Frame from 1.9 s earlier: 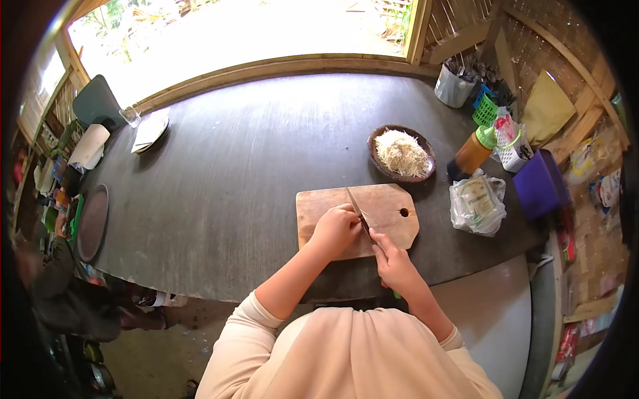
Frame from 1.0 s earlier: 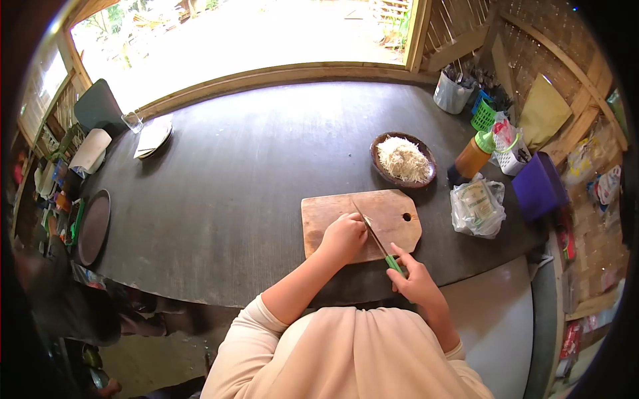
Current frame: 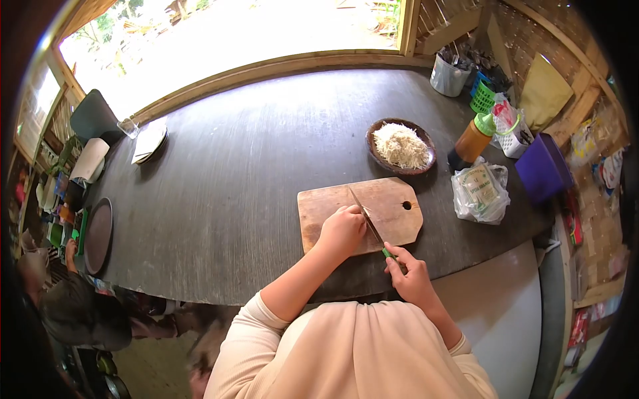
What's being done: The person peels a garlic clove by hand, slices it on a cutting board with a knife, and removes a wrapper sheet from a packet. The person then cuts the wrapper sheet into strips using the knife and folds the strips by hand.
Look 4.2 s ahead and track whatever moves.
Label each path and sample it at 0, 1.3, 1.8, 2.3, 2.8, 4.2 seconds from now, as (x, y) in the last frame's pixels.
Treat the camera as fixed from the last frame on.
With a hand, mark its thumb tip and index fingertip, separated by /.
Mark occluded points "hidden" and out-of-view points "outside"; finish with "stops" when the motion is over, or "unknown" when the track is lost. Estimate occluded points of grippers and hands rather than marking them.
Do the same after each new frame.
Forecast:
right hand: (389, 257)/(386, 241) (390, 258)/(388, 242) (388, 255)/(385, 240) (388, 255)/(384, 239) (380, 245)/(379, 232) (384, 255)/(383, 241)

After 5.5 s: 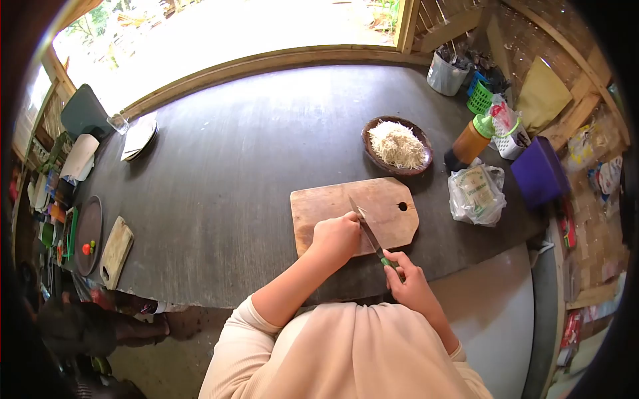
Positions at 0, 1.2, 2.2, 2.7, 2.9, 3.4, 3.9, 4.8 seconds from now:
green-handled kitchen knife: (375, 244) (373, 239) (367, 230) (379, 240) (391, 233) (396, 233) (394, 235) (399, 231)
left hand: (356, 228)/(351, 231) (354, 236)/(354, 229) (356, 236)/(353, 233) (351, 232)/(350, 231) (353, 232)/(355, 228) (356, 220)/(357, 209) (353, 220)/(355, 213) (358, 223)/(351, 208)
right hand: (387, 266)/(385, 250) (383, 259)/(381, 243) (379, 255)/(376, 240) (391, 264)/(390, 248) (399, 253)/(398, 237) (407, 243)/(401, 229) (410, 244)/(402, 233) (415, 239)/(407, 229)

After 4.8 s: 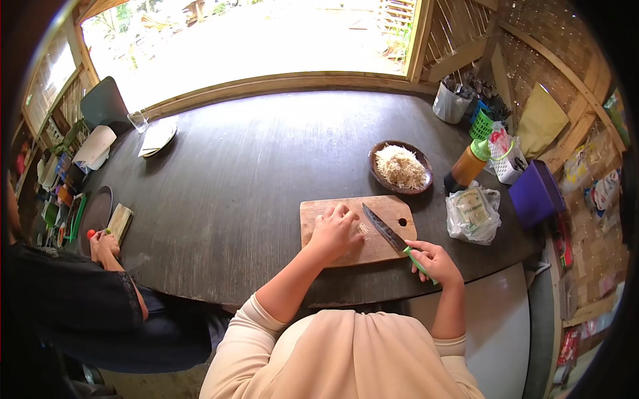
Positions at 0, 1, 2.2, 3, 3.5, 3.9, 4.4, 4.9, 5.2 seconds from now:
green-handled kitchen knife: (397, 242) (389, 248) (397, 244) (394, 249) (396, 245) (410, 214) (422, 186) (420, 206) (426, 214)
small bunch of pale wrapper strips: (362, 230) (360, 230) (372, 223) (367, 229) (369, 224) (395, 189) hidden hidden hidden
left hand: (361, 234)/(355, 220) (366, 238)/(345, 189) (363, 243)/(350, 197) (363, 231)/(351, 194) (344, 202)/(345, 186) (368, 193)/(371, 182) (404, 214)/(403, 185) (409, 234)/(412, 202) (421, 244)/(424, 210)
right hand: (412, 250)/(405, 242) (407, 256)/(398, 248) (414, 252)/(405, 244) (412, 256)/(403, 248) (413, 251)/(404, 244) (427, 226)/(421, 215) (430, 203)/(430, 184) (430, 226)/(435, 215) (430, 237)/(436, 228)

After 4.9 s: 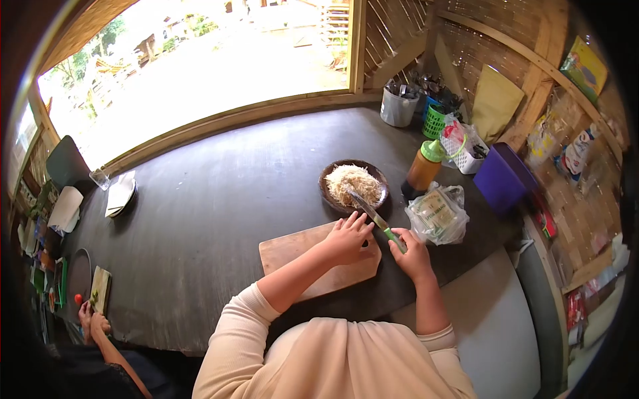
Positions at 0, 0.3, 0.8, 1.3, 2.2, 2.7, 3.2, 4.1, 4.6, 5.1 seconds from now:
green-handled kitchen knife: (379, 221) (387, 229) (388, 232) stops
square pale wrapper sheet: hidden hidden hidden hidden (448, 216) (455, 222) (472, 232) (325, 259) (318, 266) (319, 266)
left hand: (372, 253)/(370, 220) (386, 261)/(383, 226) (392, 259)/(389, 226) (445, 236)/(442, 221) (445, 219)/(443, 211) (445, 219)/(445, 204) (460, 198)/(464, 198) (308, 241)/(307, 241) (293, 252)/(296, 245) (296, 260)/(297, 251)
right hand: (392, 241)/(395, 229) (394, 251)/(399, 241) (398, 254)/(405, 241) (464, 236)/(465, 230) (454, 213)/(456, 212) (465, 220)/(461, 222) (500, 220)/(493, 221) (330, 230)/(331, 231) (328, 258)/(327, 245) (316, 302)/(316, 271)

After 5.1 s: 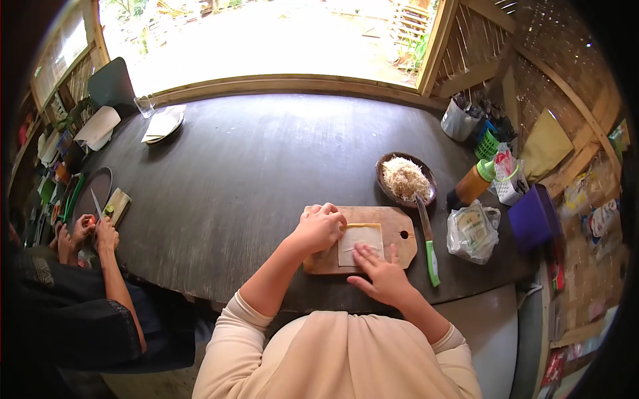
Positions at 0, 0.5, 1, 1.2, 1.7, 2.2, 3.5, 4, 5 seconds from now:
green-handled kitchen knife: (428, 235) (428, 235) (428, 235) (428, 235) (427, 236) (413, 229) (375, 227) (386, 206) (370, 239)
left hand: (340, 233)/(342, 224) (339, 232)/(341, 224) (341, 226)/(340, 222) (340, 223)/(335, 221) (323, 237)/(313, 242) (323, 238)/(314, 245) (335, 198)/(337, 190) (339, 219)/(337, 218) (326, 201)/(318, 211)
right hand: (350, 278)/(356, 248) (351, 280)/(359, 249) (348, 275)/(353, 249) (383, 271)/(384, 268) (425, 248)/(434, 233) (424, 248)/(422, 236) (388, 230)/(385, 226) (396, 216)/(392, 204) (386, 245)/(375, 236)

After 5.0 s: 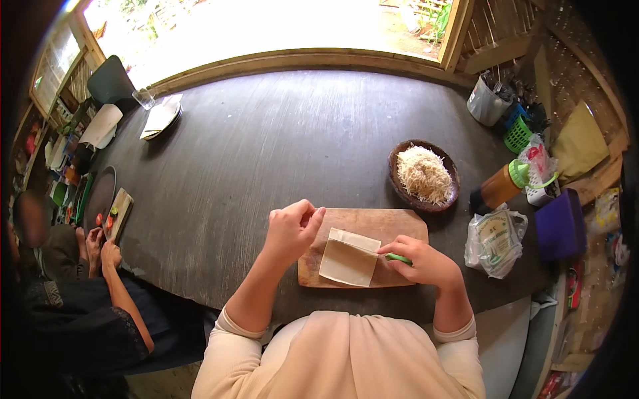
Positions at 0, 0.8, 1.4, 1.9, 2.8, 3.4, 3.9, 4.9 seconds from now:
left hand: (322, 211)/(313, 221) (333, 207)/(326, 218) (333, 207)/(326, 219) (367, 213)/(359, 207) (357, 213)/(360, 208) (357, 210)/(360, 208) (351, 204)/(355, 202) (341, 278)/(341, 259)

